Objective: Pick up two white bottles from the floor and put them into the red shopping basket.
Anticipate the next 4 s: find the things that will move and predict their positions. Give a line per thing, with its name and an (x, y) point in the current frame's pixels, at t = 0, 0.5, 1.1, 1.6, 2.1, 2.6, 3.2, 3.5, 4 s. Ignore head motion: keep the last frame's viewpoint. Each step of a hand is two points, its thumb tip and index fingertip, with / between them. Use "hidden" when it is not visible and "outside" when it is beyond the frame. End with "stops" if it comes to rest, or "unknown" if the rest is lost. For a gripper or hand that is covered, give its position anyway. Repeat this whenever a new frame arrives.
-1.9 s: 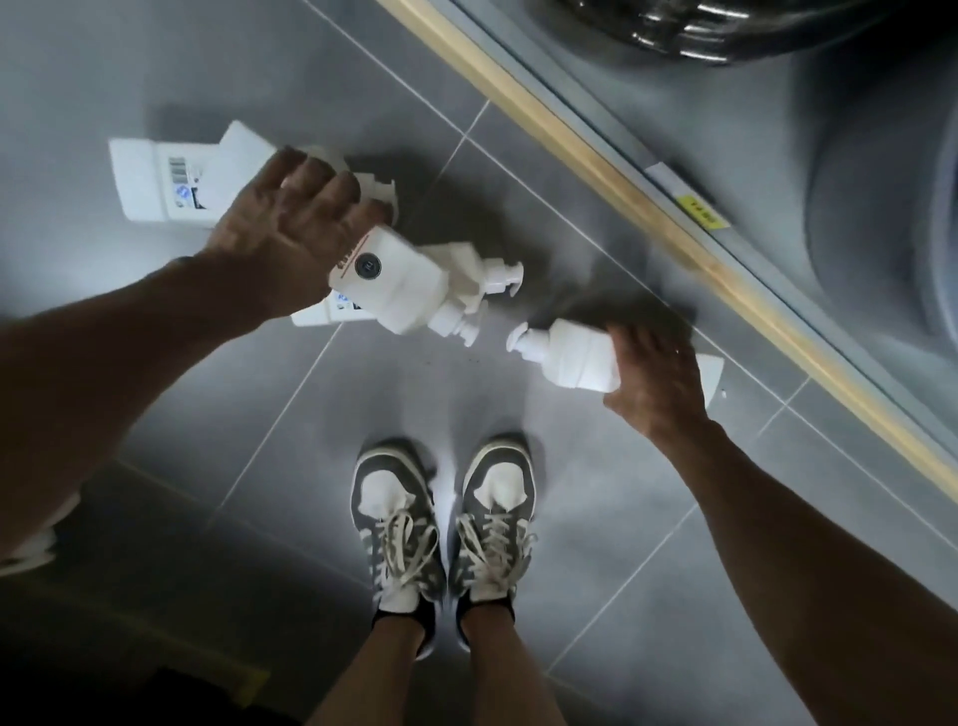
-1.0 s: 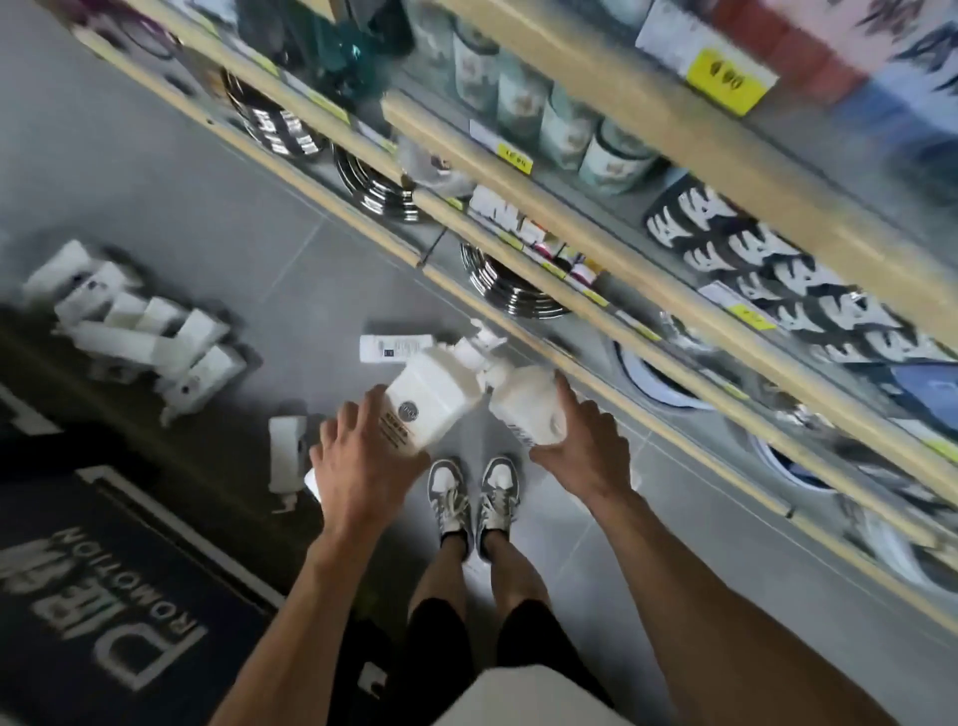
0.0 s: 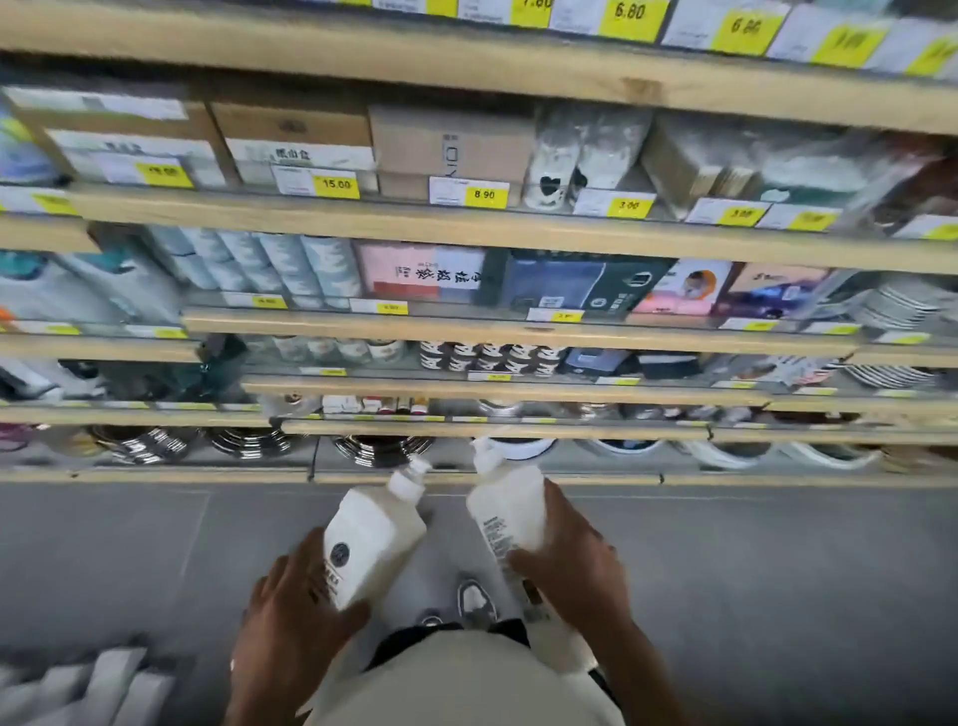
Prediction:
white pump bottle: (356, 569) (513, 532) (724, 545) (843, 545) (940, 517) outside outside outside outside
white pump bottle: (521, 546) (684, 644) outside outside outside outside outside outside outside
left hand: (369, 615)/(327, 529) (511, 590)/(504, 483) (713, 590)/(734, 504) (820, 578)/(855, 501) (920, 549)/outside outside outside outside outside
right hand: (513, 558)/(537, 481) (670, 625)/(736, 582) outside outside outside outside outside outside outside

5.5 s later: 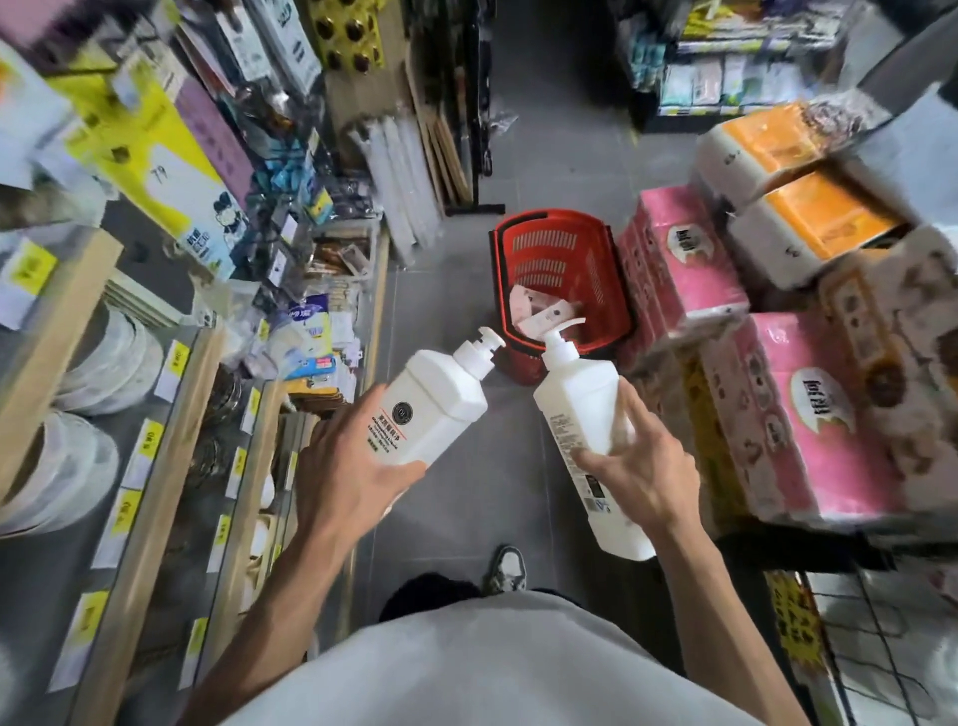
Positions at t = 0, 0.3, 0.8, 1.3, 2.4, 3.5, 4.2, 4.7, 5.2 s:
white pump bottle: (415, 424) (419, 389) (394, 309) (426, 242) (519, 168) (551, 223) (539, 295) (530, 315) (530, 326)
white pump bottle: (593, 446) (579, 389) (529, 300) (541, 248) (572, 181) (582, 255) (565, 314) (552, 350) (550, 365)
left hand: (419, 466)/(385, 384) (420, 398)/(389, 335) (374, 269)/(355, 219) (413, 177)/(402, 138) (506, 84)/(530, 48) (570, 153)/(592, 139) (555, 244)/(570, 235) (541, 275)/(557, 264) (538, 290)/(550, 276)
right hand: (576, 452)/(615, 377) (557, 380)/(592, 316) (496, 267)/(545, 221) (512, 197)/(561, 172) (560, 117)/(617, 111) (591, 197)/(634, 207) (574, 269)/(597, 286) (558, 306)/(580, 324) (550, 322)/(568, 342)

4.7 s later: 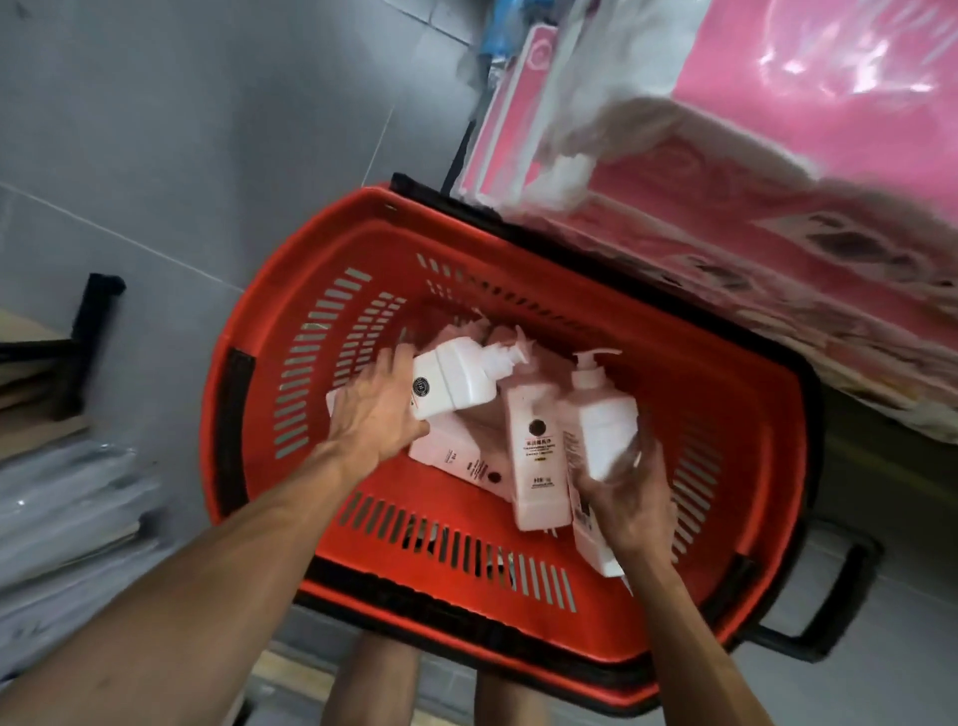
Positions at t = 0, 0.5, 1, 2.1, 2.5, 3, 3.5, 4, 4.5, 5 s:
white pump bottle: (434, 383) (434, 365) (414, 375) (414, 375) hidden hidden hidden hidden hidden hidden
white pump bottle: (602, 464) (594, 446) (571, 447) (571, 447) (571, 447) (571, 447) hidden hidden hidden hidden
left hand: (430, 428)/(407, 358) (427, 400)/(397, 343) (403, 420)/(398, 369) unknown
right hand: (567, 464)/(633, 425) (552, 450)/(607, 425) (584, 488)/(609, 448) unknown

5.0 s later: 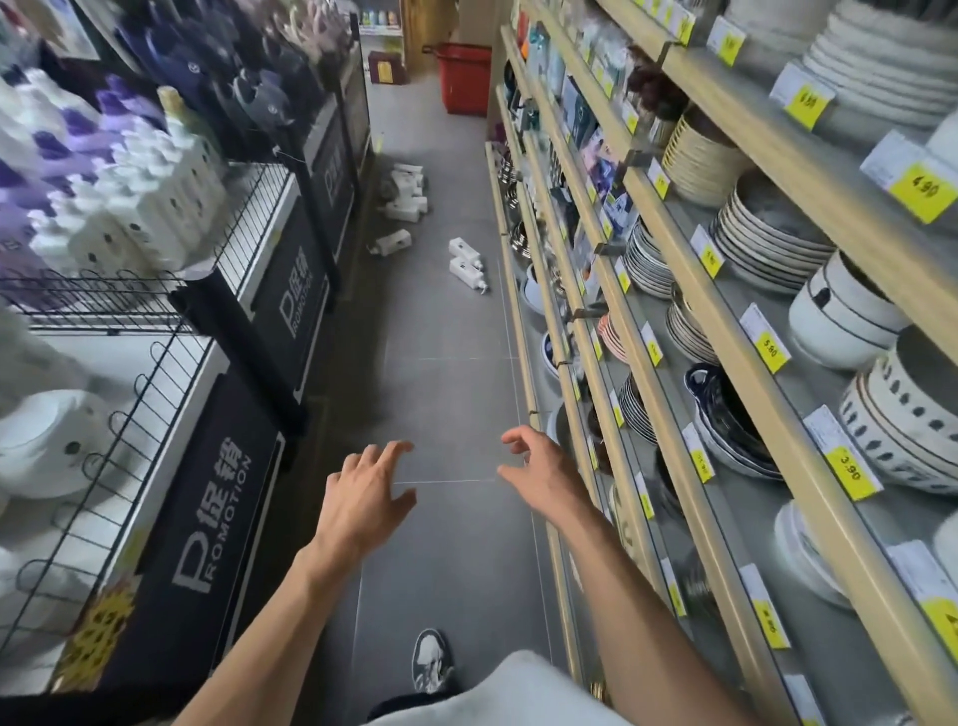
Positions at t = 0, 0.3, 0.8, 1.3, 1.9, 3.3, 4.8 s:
left hand: (414, 489)/(405, 438) (401, 425)/(396, 383) (421, 344)/(418, 311) (403, 285)/(397, 260) (394, 212)/(388, 191) (410, 127)/(406, 116) (399, 79)/(397, 70)
right hand: (502, 469)/(503, 441) (488, 418)/(491, 396) (497, 339)/(499, 324) (468, 277)/(469, 267) (456, 225)/(457, 217) (460, 131)/(461, 125) (439, 87)/(439, 85)

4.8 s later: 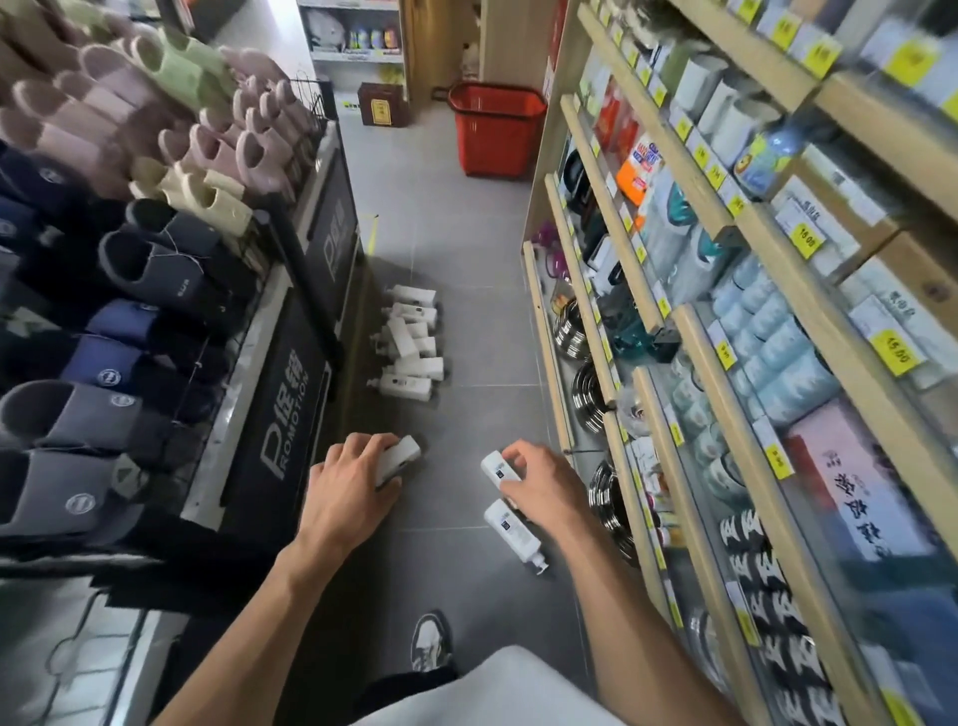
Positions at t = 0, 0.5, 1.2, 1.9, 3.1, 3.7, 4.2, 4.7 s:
white pump bottle: (394, 458) (394, 458) (394, 458) (394, 458) (392, 459) (393, 463) (415, 411) (381, 348)
white pump bottle: (515, 534) (515, 534) (515, 534) (515, 534) (508, 530) (503, 528) (478, 443) (481, 373)
left hand: (399, 479)/(394, 437) (423, 408)/(420, 377) (421, 347)/(419, 326) (406, 354)/(410, 337) (401, 468)/(390, 447) (399, 469)/(388, 451) (424, 412)/(414, 391) (390, 342)/(369, 324)
right hand: (508, 482)/(504, 458) (506, 415)/(508, 394) (485, 364)/(485, 351) (494, 397)/(499, 387) (498, 526)/(511, 514) (489, 531)/(506, 510) (468, 447)/(489, 423) (466, 376)/(491, 348)

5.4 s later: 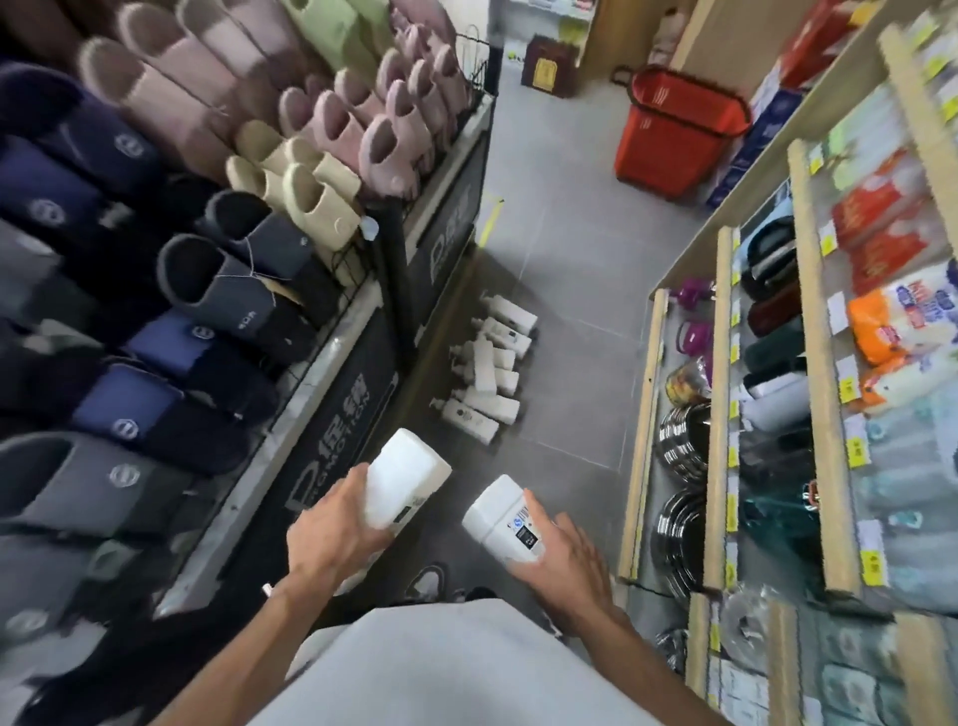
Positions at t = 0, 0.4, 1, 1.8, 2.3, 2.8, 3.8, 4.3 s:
white pump bottle: (382, 497) (333, 615) outside outside outside hidden hidden hidden
white pump bottle: (524, 542) (509, 573) (398, 689) outside outside outside hidden hidden
left hand: (397, 529)/(368, 464) (360, 630)/(300, 581) outside outside outside unknown
right hand: (510, 561)/(535, 485) (508, 599)/(497, 512) (399, 722)/(350, 634) outside outside outside unknown

